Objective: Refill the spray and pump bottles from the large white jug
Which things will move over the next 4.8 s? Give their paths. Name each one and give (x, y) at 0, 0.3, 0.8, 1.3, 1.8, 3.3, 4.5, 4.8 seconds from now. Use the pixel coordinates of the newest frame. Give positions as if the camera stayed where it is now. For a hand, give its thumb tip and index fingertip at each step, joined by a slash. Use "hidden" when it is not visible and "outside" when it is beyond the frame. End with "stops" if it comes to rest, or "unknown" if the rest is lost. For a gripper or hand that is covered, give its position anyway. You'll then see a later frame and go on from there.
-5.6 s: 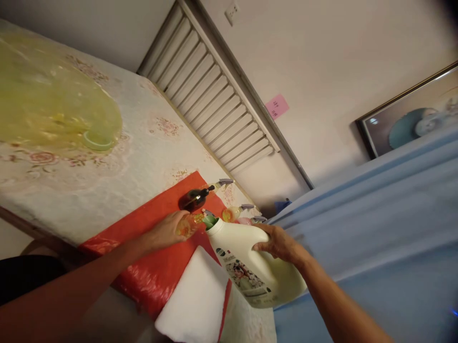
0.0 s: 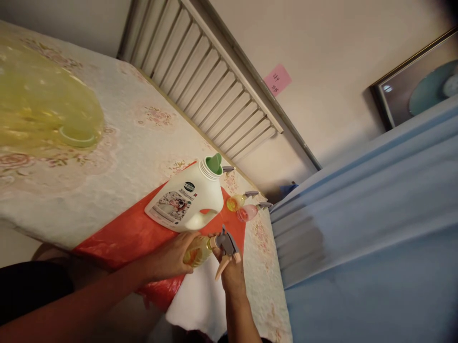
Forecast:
grey spray head with orange trigger: (226, 245) (225, 245) (221, 242) (219, 239) (221, 234) (224, 238) stops

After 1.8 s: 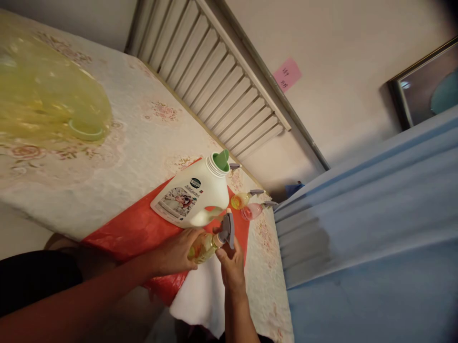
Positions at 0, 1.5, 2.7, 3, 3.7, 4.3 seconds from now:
left hand: (192, 262)/(208, 234) (194, 264)/(207, 235) (193, 264)/(207, 236) (195, 267)/(208, 232) (214, 243)/(218, 237) (216, 245)/(218, 241)
right hand: (215, 247)/(218, 233) (217, 241)/(218, 235) (214, 243)/(220, 237) (212, 243)/(220, 239) (214, 241)/(218, 238) (223, 240)/(219, 233)

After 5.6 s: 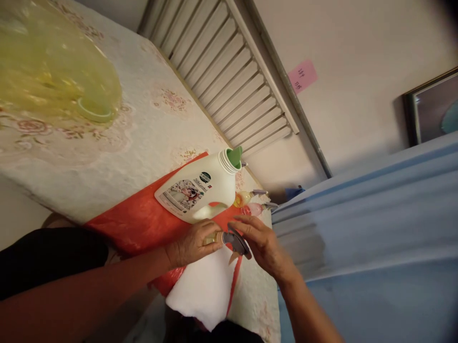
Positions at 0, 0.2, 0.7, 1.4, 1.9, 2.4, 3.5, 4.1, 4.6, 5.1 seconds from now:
grey spray head with orange trigger: (237, 244) (237, 247) (230, 236) (231, 232) (229, 238) hidden (230, 230) (230, 236) (228, 237) (236, 240)
right hand: (243, 236)/(230, 223) (238, 240)/(223, 234) (228, 239)/(227, 240) (249, 234)/(239, 220) (228, 238)/(225, 232) unknown

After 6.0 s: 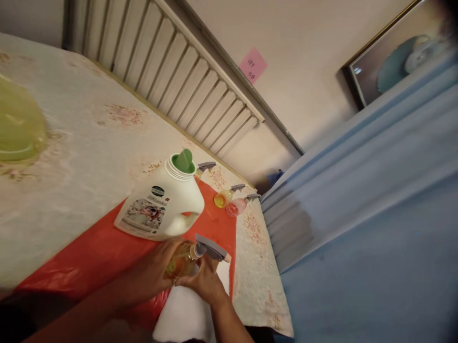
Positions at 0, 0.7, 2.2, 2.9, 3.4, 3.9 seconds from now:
clear amber-yellow spray bottle: (182, 261) (230, 238) (238, 218) stops
grey spray head with orange trigger: (210, 250) (260, 232) (257, 212) stops
pale yellow-green spray bottle with grey head: (200, 172) (200, 172) (201, 171) (247, 204) outside outside
right hand: (176, 280)/(188, 251) (227, 241)/(235, 230) (188, 180)/(199, 175) (220, 205)/(228, 203) (218, 293)/(225, 277) (216, 338)/(220, 310)

